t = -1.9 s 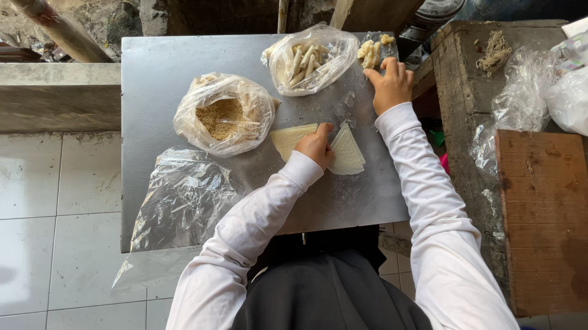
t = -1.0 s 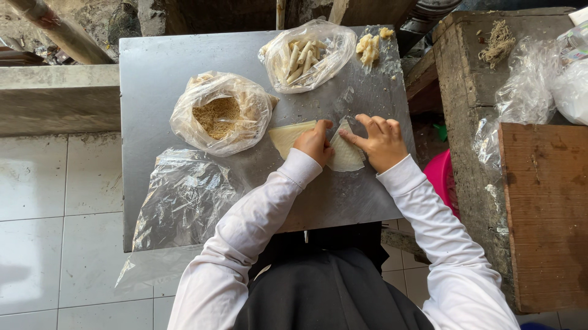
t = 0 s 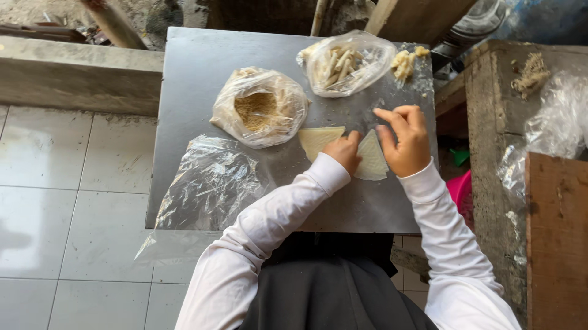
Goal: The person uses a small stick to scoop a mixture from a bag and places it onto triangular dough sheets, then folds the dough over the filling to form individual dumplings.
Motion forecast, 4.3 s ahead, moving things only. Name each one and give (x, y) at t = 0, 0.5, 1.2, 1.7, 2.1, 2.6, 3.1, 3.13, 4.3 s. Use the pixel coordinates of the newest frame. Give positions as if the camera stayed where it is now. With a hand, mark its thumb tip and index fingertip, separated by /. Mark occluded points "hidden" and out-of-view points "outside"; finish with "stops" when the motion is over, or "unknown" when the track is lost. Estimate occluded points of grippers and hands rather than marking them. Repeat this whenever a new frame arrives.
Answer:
small clear plastic spoon: hidden (266, 108) (271, 110) (303, 99) (381, 154) (380, 170) (392, 148) (381, 140) (259, 111)
left hand: (358, 160)/(355, 141) (360, 163)/(363, 159) (358, 162)/(363, 158) (354, 164)/(349, 151) (353, 169)/(353, 148) (352, 168)/(354, 147) (352, 162)/(356, 146) (351, 163)/(356, 146) (362, 166)/(366, 148)
right hand: (381, 127)/(379, 112) (280, 105)/(273, 101) (292, 89)/(285, 96) (348, 92)/(338, 95) (425, 158)/(415, 157) (413, 176)/(407, 172) (431, 168)/(423, 161) (421, 163)/(414, 156) (383, 175)/(387, 176)

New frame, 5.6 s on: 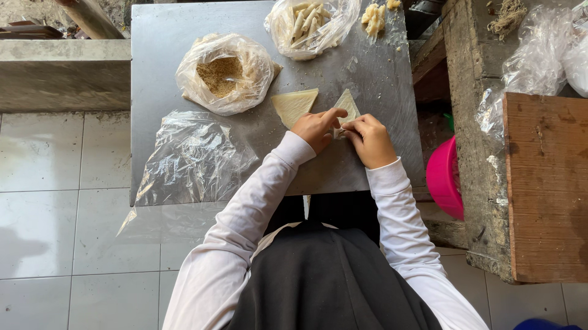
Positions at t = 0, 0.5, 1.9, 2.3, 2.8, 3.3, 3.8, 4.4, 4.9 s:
triangular dough sheet: (346, 110) (346, 108) (345, 104) (346, 103) (344, 105) (345, 94) (347, 81) hidden hidden
left hand: (328, 135)/(344, 114) (339, 128)/(342, 110) (338, 117)/(342, 107) (337, 116)/(341, 102) (333, 114)/(339, 101) (345, 98)/(329, 65) (335, 118)/(327, 81) (341, 110)/(331, 82) (336, 111)/(336, 91)
right hand: (346, 132)/(345, 125) (344, 131)/(344, 123) (346, 120)/(350, 119) (349, 118)/(351, 114) (345, 116)/(349, 113) (347, 87)/(357, 79) (350, 83)/(353, 77) (244, 94)/(231, 75) (215, 69)/(218, 64)

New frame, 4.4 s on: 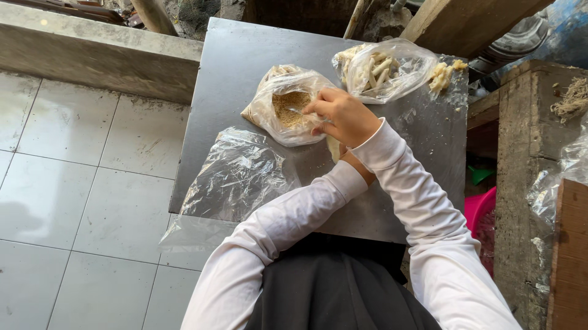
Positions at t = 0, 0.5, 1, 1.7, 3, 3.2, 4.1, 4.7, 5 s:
small clear plastic spoon: hidden hidden (309, 109) (412, 158) (304, 96) (294, 112) stops
triangular dough sheet: (400, 167) (400, 167) (400, 167) (400, 167) (400, 167) (400, 167) (402, 159) stops
left hand: (394, 160)/(391, 130) (388, 160)/(390, 139) (390, 162)/(390, 141) (377, 169)/(383, 149) (381, 162)/(388, 146) (384, 160)/(388, 142) (391, 178)/(404, 160) (388, 170)/(404, 159) (392, 165)/(403, 155)
right hand: (314, 132)/(307, 112) (293, 103)/(297, 99) (336, 87)/(325, 95) (458, 159)/(442, 160) (315, 117)/(317, 99) (336, 136)/(348, 103) (414, 174)/(418, 174) (399, 171)/(403, 167) (397, 173)/(400, 167)

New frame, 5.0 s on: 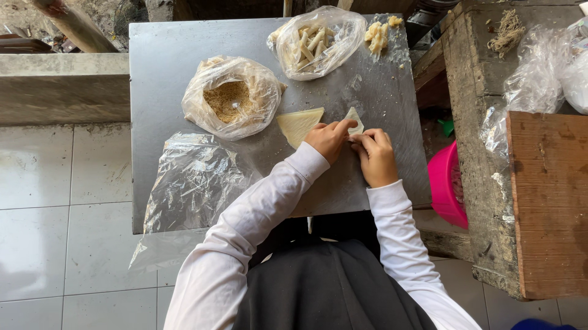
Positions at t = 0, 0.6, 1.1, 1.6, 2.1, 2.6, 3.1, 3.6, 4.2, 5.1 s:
triangular dough sheet: (354, 125) (354, 126) (355, 126) (355, 130) (350, 121) (346, 107) hidden hidden hidden hidden
thin stack of triangular dough sheets: hidden hidden hidden hidden hidden hidden hidden (299, 126) (321, 107) (337, 112)
left hand: (347, 136)/(354, 124) (349, 139)/(355, 128) (348, 136)/(354, 120) (346, 135)/(353, 120) (342, 118)/(339, 85) (304, 118)/(313, 97) (275, 145)/(283, 120) (269, 145)/(273, 117) (294, 134)/(277, 103) (307, 97)/(343, 103)
right hand: (353, 143)/(354, 136) (358, 140)/(361, 134) (357, 137)/(361, 133) (357, 136)/(359, 131) (352, 115)/(365, 107) (345, 109)/(352, 101) (302, 96)/(309, 93) (303, 127)/(303, 126) (333, 91)/(330, 98) (340, 138)/(342, 124)

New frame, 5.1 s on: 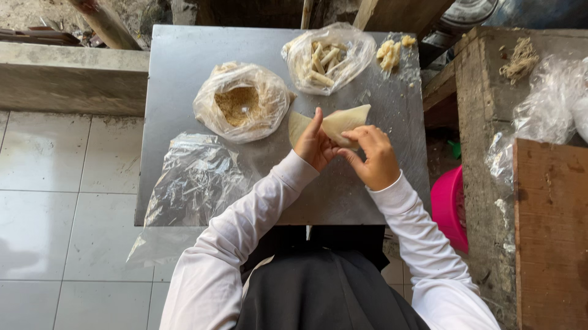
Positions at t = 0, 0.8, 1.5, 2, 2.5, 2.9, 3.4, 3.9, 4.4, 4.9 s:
thin stack of triangular dough sheets: (344, 125) (344, 123) (329, 115) (322, 116) (329, 119) (329, 121) (335, 123) (328, 115) stops
triangular dough sheet: hidden hidden (355, 125) (352, 135) (353, 130) (354, 122) (354, 121) (351, 112) (386, 109) (372, 98)
left hand: (316, 108)/(350, 117) (335, 127)/(343, 117) (319, 116)/(323, 108) (315, 114)/(317, 106) (321, 118)/(324, 110) (322, 120)/(324, 111) (327, 123)/(331, 113) (322, 122)/(321, 103) stops
right hand: (344, 150)/(347, 137) (350, 128)/(354, 124) (387, 119)/(386, 117) (358, 120)/(359, 117) (356, 112)/(354, 113) (349, 122)/(369, 104) (360, 115)/(362, 106) (352, 132)/(347, 129) (406, 105)/(401, 101) (377, 115)/(373, 109)

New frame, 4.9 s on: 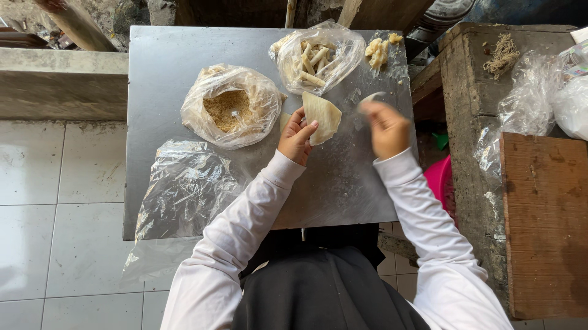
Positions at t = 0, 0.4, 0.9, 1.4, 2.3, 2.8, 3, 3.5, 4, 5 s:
thin stack of triangular dough sheets: (322, 117) (322, 119) (328, 123) (332, 125) (337, 139) (339, 135) (335, 140) (334, 133) (312, 156) hidden
triangular dough sheet: (369, 103) (355, 121) (356, 119) (356, 119) (356, 119) (356, 119) (356, 119) (356, 119) (356, 119) hidden
triangular dough sheet: hidden hidden hidden hidden hidden (348, 144) (341, 153) (345, 152) (382, 139) (348, 130)
left hand: (314, 122)/(313, 105) (316, 124)/(315, 107) (316, 126)/(322, 111) (321, 129)/(327, 116) (331, 135)/(334, 129) (331, 135)/(334, 123) (331, 137)/(337, 123) (326, 128)/(328, 112) (318, 123)/(322, 108) (336, 140)/(335, 124)
right hand: (370, 116)/(366, 110) (353, 139)/(345, 128) (357, 137)/(360, 122) (341, 148)/(341, 142) (348, 136)/(353, 128) (349, 138)/(350, 127) (341, 145)/(346, 133) (354, 145)/(358, 140) (392, 124)/(387, 125) (358, 131)/(362, 122)

